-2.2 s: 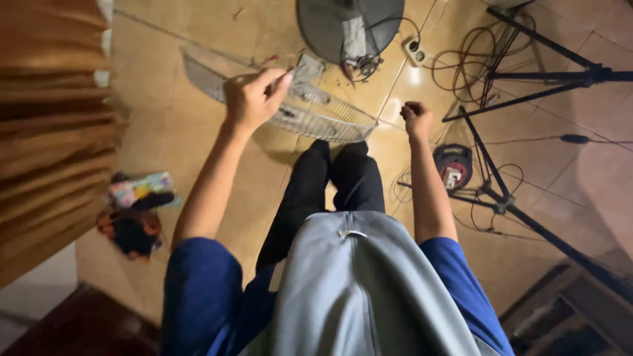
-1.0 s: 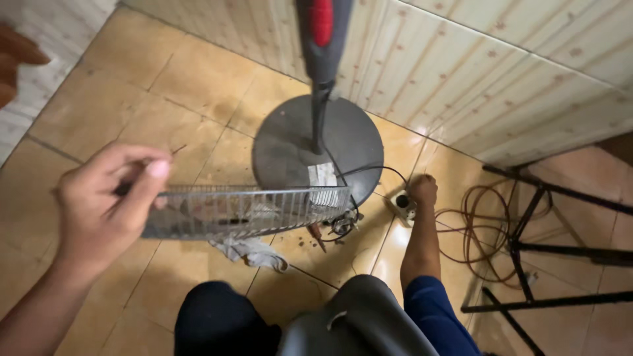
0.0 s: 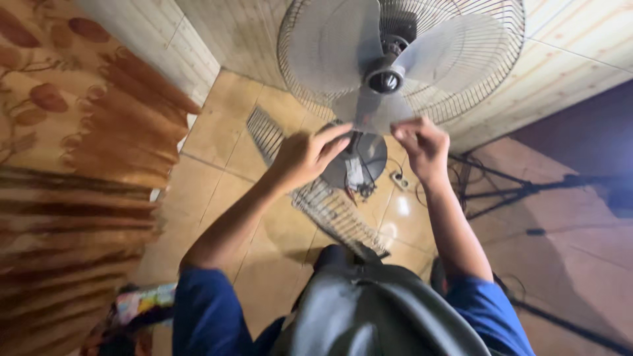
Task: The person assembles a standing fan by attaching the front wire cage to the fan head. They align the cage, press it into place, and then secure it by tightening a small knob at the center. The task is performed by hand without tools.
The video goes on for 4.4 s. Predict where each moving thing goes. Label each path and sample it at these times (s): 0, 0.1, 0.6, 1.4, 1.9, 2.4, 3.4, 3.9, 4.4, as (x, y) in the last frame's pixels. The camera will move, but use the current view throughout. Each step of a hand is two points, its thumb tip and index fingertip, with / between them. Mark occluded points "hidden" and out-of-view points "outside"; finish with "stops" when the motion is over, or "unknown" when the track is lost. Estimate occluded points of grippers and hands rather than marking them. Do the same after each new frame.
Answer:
front wire fan cage with red center cap: (316, 193) (319, 192) (331, 177) (341, 163) (342, 141) (387, 94) (379, 90) (381, 85) (389, 85)
thin white tie: hidden (384, 116) (357, 118) (378, 103) (377, 76) hidden hidden hidden hidden
left hand: (344, 143)/(347, 129) (358, 129)/(360, 112) (371, 93)/(376, 92) (376, 85)/(378, 78) (396, 91)/(385, 88) (441, 11)/(440, 9) (431, 7)/outside (430, 0)/outside outside
right hand: (396, 135)/(398, 134) (392, 120)/(396, 118) (386, 99)/(386, 87) (411, 82)/(376, 93) (428, 87)/(418, 97) (541, 1)/(525, 20) outside unknown

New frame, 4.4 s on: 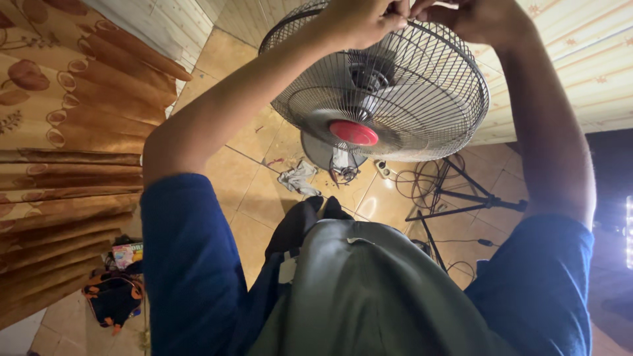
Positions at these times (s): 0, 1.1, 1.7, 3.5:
left hand: (407, 24)/(399, 17) (412, 21)/(406, 18) (407, 50)/(400, 37) (390, 76)/outside
right hand: (426, 23)/(420, 13) (418, 29)/(419, 8) (410, 18)/(408, 13) outside

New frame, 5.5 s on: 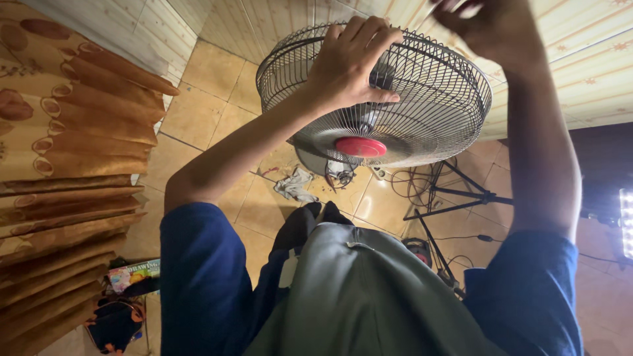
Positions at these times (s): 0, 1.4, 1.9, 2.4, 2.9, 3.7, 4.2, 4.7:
front wire fan cage with red center cap: (371, 111) (373, 112) (368, 114) (363, 116) (359, 117) (366, 114) stops
left hand: (396, 103)/(395, 38) (395, 105)/(418, 41) (394, 104)/(396, 27) (396, 102)/(394, 29) (397, 101)/(395, 30) (399, 97)/(395, 26) stops
right hand: (438, 11)/(439, 4) (431, 38)/(429, 30) (422, 73)/(422, 73) (411, 69)/(426, 70) (417, 63)/(422, 69) (414, 70)/(416, 63) (410, 61)/(412, 62) (411, 67)/(413, 60)

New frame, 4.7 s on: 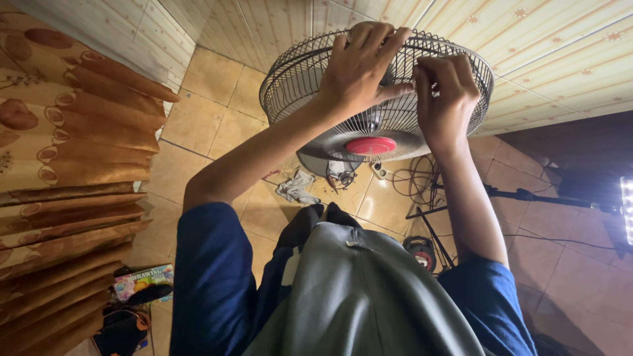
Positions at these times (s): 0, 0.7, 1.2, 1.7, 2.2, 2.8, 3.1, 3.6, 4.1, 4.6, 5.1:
front wire fan cage with red center cap: (376, 114) (375, 115) (376, 115) (376, 117) (377, 116) (384, 121) (387, 122) (396, 149) (354, 174) (345, 180) (335, 174)
thin white tie: hidden hidden hidden hidden hidden hidden hidden hidden (404, 113) (357, 100) (354, 110)
left hand: (411, 92)/(401, 24) (407, 88)/(403, 24) (403, 92)/(408, 39) (408, 90)/(404, 43) (411, 91)/(402, 40) (413, 104)/(413, 46) (414, 103)/(418, 44) (411, 150)/(404, 109) (399, 133)/(393, 117) (350, 100)/(344, 97) (352, 95)/(345, 93)
right hand: (420, 66)/(423, 59) (417, 89)/(418, 82) (415, 77)/(421, 72) (418, 70)/(424, 72) (425, 85)/(422, 81) (475, 60)/(468, 50) (462, 55)/(461, 54) (460, 106)/(459, 104) (402, 98)/(402, 90) (366, 106)/(365, 104) (362, 107)/(350, 101)

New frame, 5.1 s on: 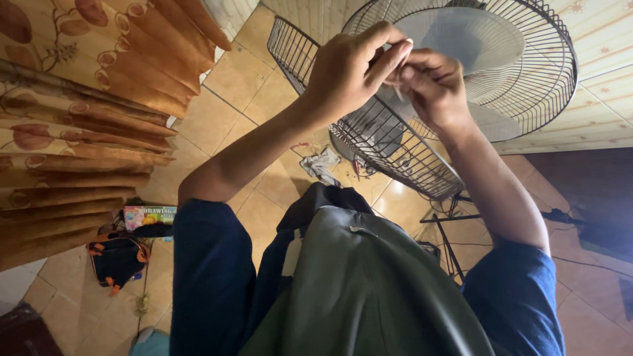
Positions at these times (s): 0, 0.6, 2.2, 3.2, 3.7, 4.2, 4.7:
front wire fan cage with red center cap: (364, 127) (359, 124) (352, 113) (392, 78) (404, 78) (402, 83) (406, 70)
thin white tie: (402, 69) (410, 42) (411, 50) hidden hidden outside hidden
left hand: (407, 48)/(400, 46) (405, 49)/(401, 46) (400, 46)/(397, 47) outside outside (455, 13)/(452, 10) outside
right hand: (409, 72)/(399, 63) (424, 48)/(404, 62) (425, 56)/(415, 63) unknown

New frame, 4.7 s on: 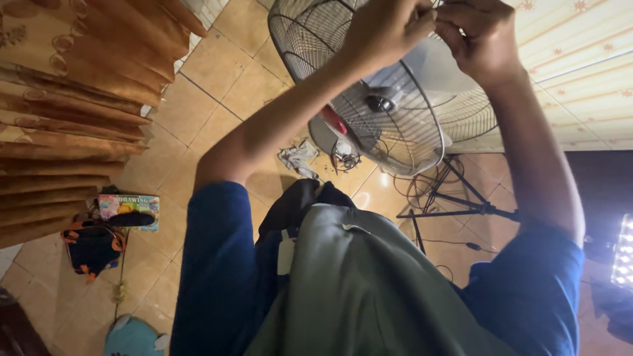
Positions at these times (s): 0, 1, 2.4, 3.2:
front wire fan cage with red center cap: (358, 97) (379, 103) (397, 100) (396, 94)
left hand: (432, 24)/(425, 19) (437, 56)/(439, 50) (449, 50)/(445, 42) (444, 14)/outside
right hand: (441, 22)/(439, 17) (435, 52)/(437, 49) (445, 50)/(438, 42) (477, 9)/(468, 7)

